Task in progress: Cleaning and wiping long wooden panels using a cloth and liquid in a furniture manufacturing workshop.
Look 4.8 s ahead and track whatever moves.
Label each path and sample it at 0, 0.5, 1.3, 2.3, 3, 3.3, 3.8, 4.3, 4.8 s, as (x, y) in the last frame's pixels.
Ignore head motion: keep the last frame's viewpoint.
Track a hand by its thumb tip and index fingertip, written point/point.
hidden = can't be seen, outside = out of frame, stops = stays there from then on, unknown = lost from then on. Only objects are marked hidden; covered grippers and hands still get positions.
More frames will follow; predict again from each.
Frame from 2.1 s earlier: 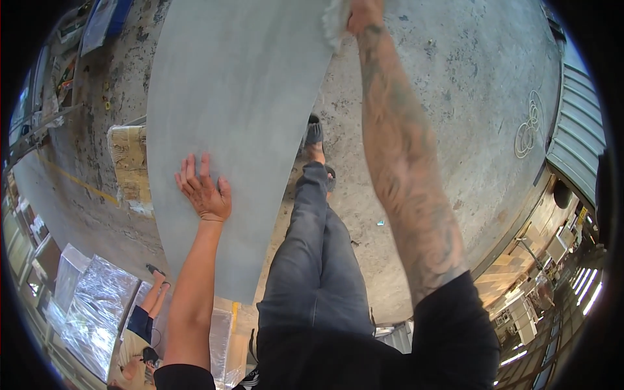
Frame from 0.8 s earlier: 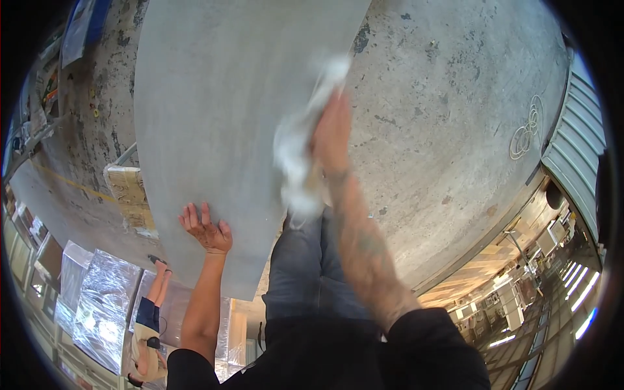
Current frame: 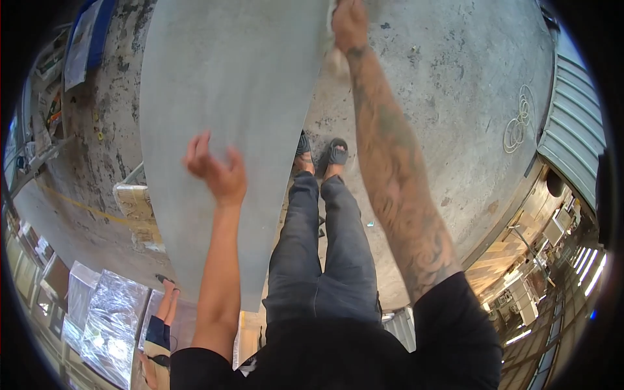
white wiping cloth: (333, 41) (283, 126) outside outside outside outside (329, 17) outside outside
left hand: (228, 151)/(207, 136) (233, 116)/(209, 101) (242, 118)/(218, 102) (231, 121)/(208, 107) (229, 128)/(205, 114) (228, 142)/(206, 125) outside outside outside
right hand: (338, 1)/(327, 7) (297, 110)/(299, 101) outside outside outside outside (339, 8)/(330, 13) outside outside

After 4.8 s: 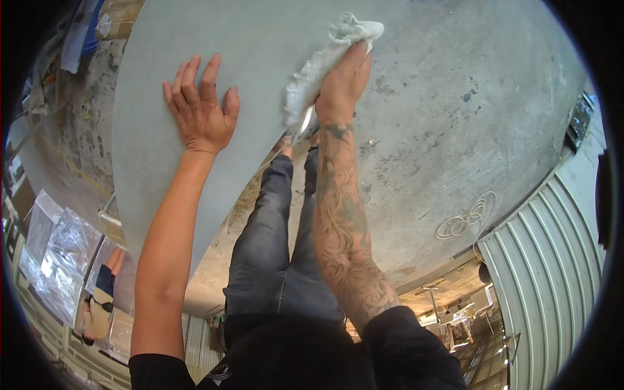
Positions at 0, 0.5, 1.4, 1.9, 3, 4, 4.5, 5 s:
white wiping cloth: (322, 64) (319, 99) (335, 86) (356, 68) (392, 31) outside (264, 122) (284, 109)
right hand: (352, 54)/(338, 47) (302, 110)/(313, 93) (356, 68)/(347, 66) (378, 51)/(366, 42) (396, 32)/(402, 27) outside (254, 118)/(259, 112) (270, 116)/(271, 101)

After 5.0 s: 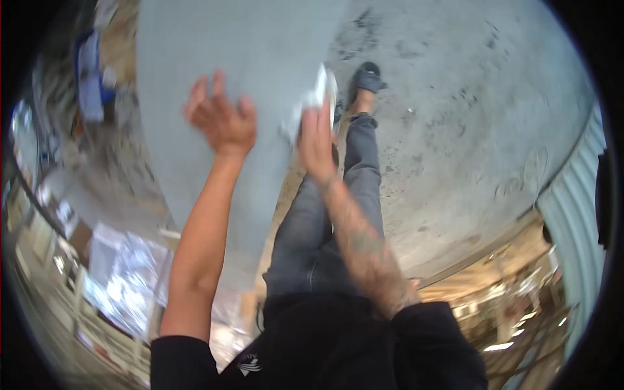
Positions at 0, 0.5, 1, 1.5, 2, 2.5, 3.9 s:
white wiping cloth: (312, 99) (361, 14) (363, 11) (357, 1) hidden hidden outside
left hand: (241, 97)/(215, 76) (260, 93)/(234, 68) (251, 105)/(227, 81) (248, 122)/(225, 96) (248, 117)/(225, 96) outside outside
right hand: (300, 109)/(298, 96) (374, 3)/(355, 6) outside outside unknown

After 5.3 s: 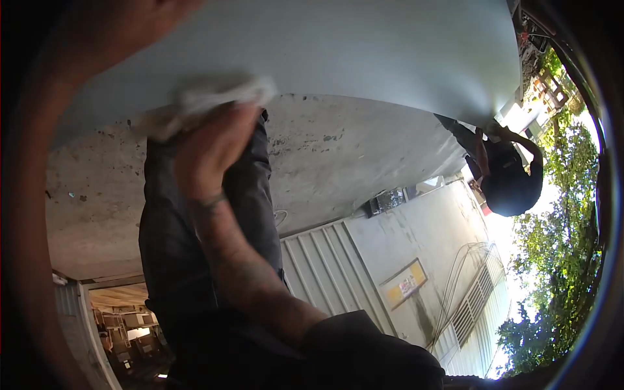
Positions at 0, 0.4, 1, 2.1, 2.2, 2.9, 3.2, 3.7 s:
white wiping cloth: (215, 100) (448, 111) (435, 105) (446, 102) (446, 101) (458, 102) (461, 112) (419, 107)
right hand: (257, 100)/(247, 78) (456, 103)/(450, 91) (450, 102)/(444, 90) (454, 113)/(449, 100) (456, 111)/(451, 99) (464, 112)/(462, 103) (473, 120)/(473, 113) (432, 105)/(422, 93)

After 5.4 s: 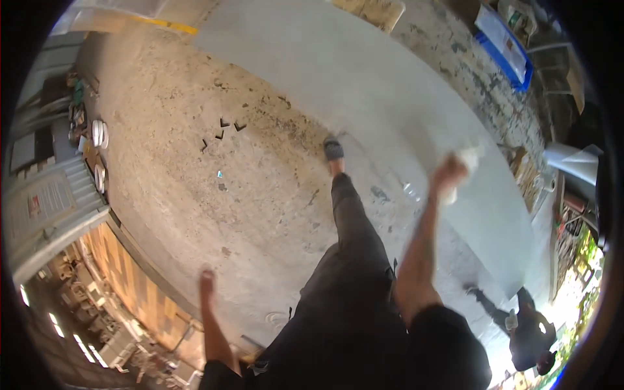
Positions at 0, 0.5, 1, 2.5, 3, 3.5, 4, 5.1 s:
white wiping cloth: (462, 168) (256, 172) (374, 107) (192, 65) (201, 59) (206, 65) (226, 76) outside
long grey wooden panel: (400, 102) (400, 102) (400, 102) (400, 102) (400, 102) (400, 102) (400, 102) (380, 63)
left hand: (212, 275)/(213, 274) (196, 242)/(195, 237) (168, 111)/(173, 108) (231, 12)/(236, 5) (273, 40)/(288, 38) (271, 45)/(287, 44) (271, 40)/(293, 30) outside/(286, 2)
right hand: (445, 160)/(453, 159) (250, 162)/(252, 156) (356, 104)/(367, 95) (191, 70)/(200, 69) (203, 61)/(209, 62) (203, 68)/(211, 67) (227, 77)/(228, 78) outside

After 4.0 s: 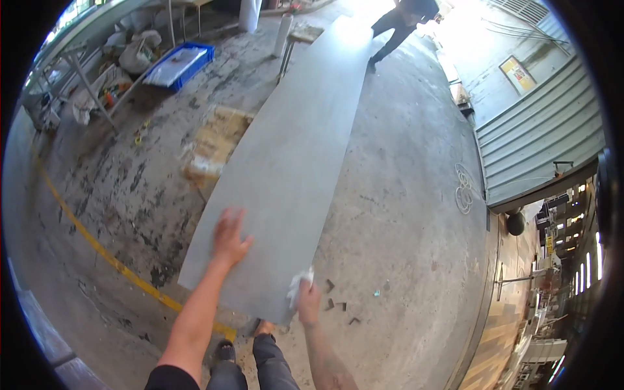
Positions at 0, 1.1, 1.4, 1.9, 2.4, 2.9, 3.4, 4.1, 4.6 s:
white wiping cloth: (299, 287) (215, 318) (133, 276) (103, 252) (221, 81) (259, 16) (253, 228) (184, 289) (243, 267)
long grey wooden panel: (297, 146) (267, 107) (230, 97) (219, 95) (215, 90) (215, 70) (250, 58) (257, 58) (312, 79)
roll of beige masking tape: hidden hidden (267, 51) (267, 51) (241, 43) outside hidden hidden hidden
left hand: (250, 239)/(239, 211) (170, 256)/(174, 253) (135, 235)/(146, 238) (134, 180)/(147, 145) (132, 182)/(143, 151) (137, 185)/(148, 153) (150, 202)/(148, 181) (100, 249)/(104, 218) (202, 287)/(202, 248)
right hand: (303, 281)/(299, 285) (199, 317)/(216, 322) (108, 290)/(125, 285) (76, 268)/(100, 253) (229, 70)/(244, 68) outside (258, 207)/(256, 212) (160, 261)/(161, 256) (199, 284)/(204, 251)

